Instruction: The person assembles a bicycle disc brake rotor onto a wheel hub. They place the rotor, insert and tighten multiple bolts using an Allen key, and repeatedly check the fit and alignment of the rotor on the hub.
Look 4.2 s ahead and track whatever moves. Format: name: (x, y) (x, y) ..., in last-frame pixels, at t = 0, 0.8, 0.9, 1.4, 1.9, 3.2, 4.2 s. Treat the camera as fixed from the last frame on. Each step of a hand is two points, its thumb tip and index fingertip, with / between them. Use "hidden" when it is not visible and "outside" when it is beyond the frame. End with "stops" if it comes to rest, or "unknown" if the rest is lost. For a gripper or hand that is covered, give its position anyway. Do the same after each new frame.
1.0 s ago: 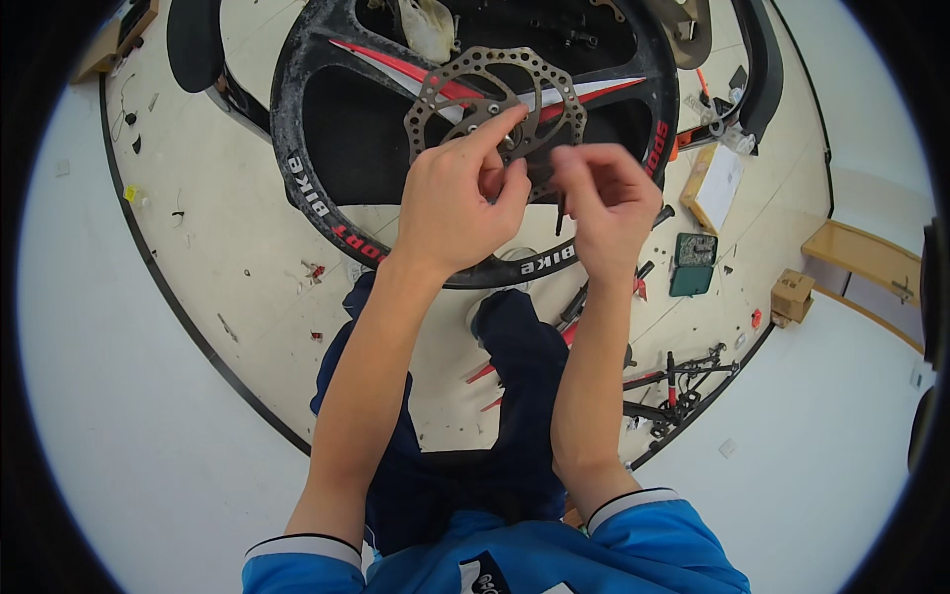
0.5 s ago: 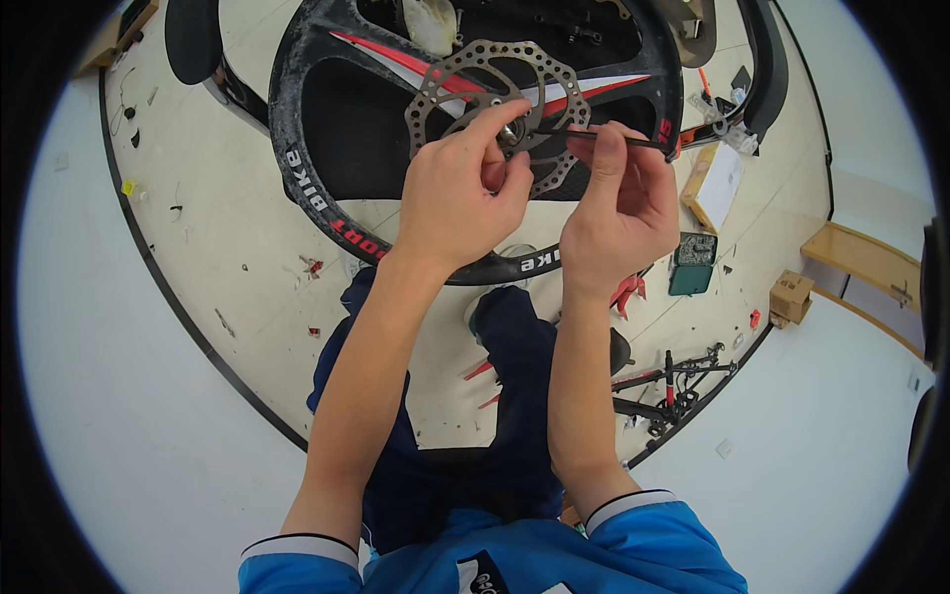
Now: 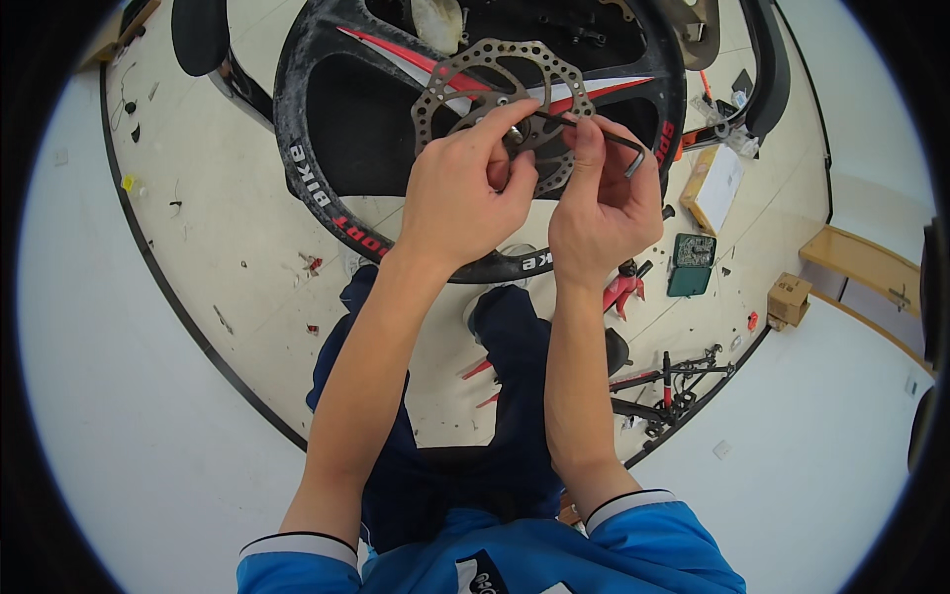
black L-shaped Allen key: (606, 135) (560, 152) (555, 144) (493, 177) (514, 192) (602, 161) (593, 159)
left hand: (521, 159)/(535, 105) (530, 154)/(537, 111) (530, 154)/(537, 109) (519, 156)/(535, 101) (524, 170)/(537, 103) (541, 134)/(542, 116) (541, 143)/(549, 117)
right hand: (578, 125)/(589, 118) (526, 124)/(553, 117) (532, 128)/(552, 111) (542, 165)/(532, 127) (542, 197)/(528, 153) (551, 137)/(567, 117) (552, 145)/(562, 124)

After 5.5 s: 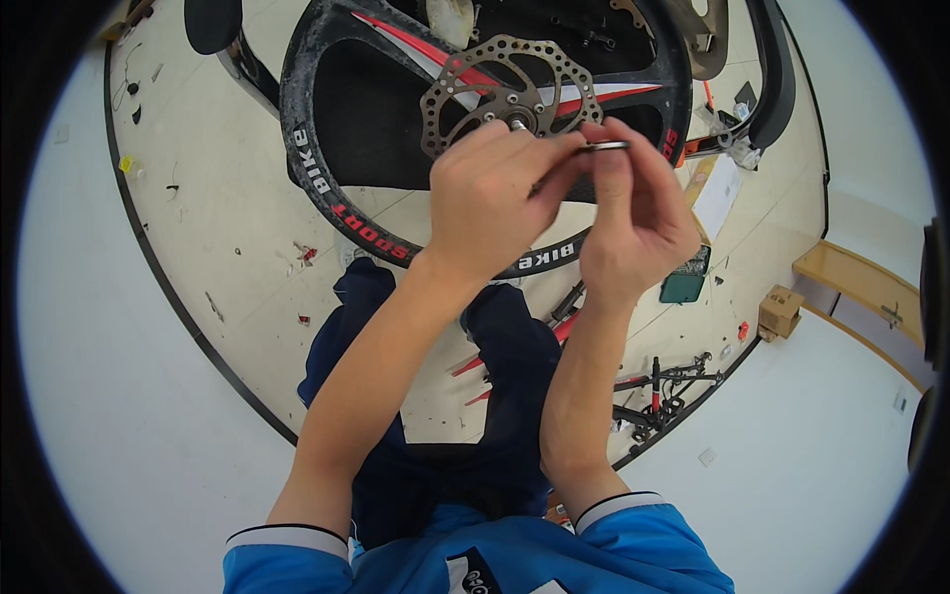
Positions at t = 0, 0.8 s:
black L-shaped Allen key: (600, 147) (518, 152)
left hand: (567, 168)/(566, 149) (520, 152)/(537, 106)
right hand: (593, 146)/(608, 126) (544, 127)/(549, 132)

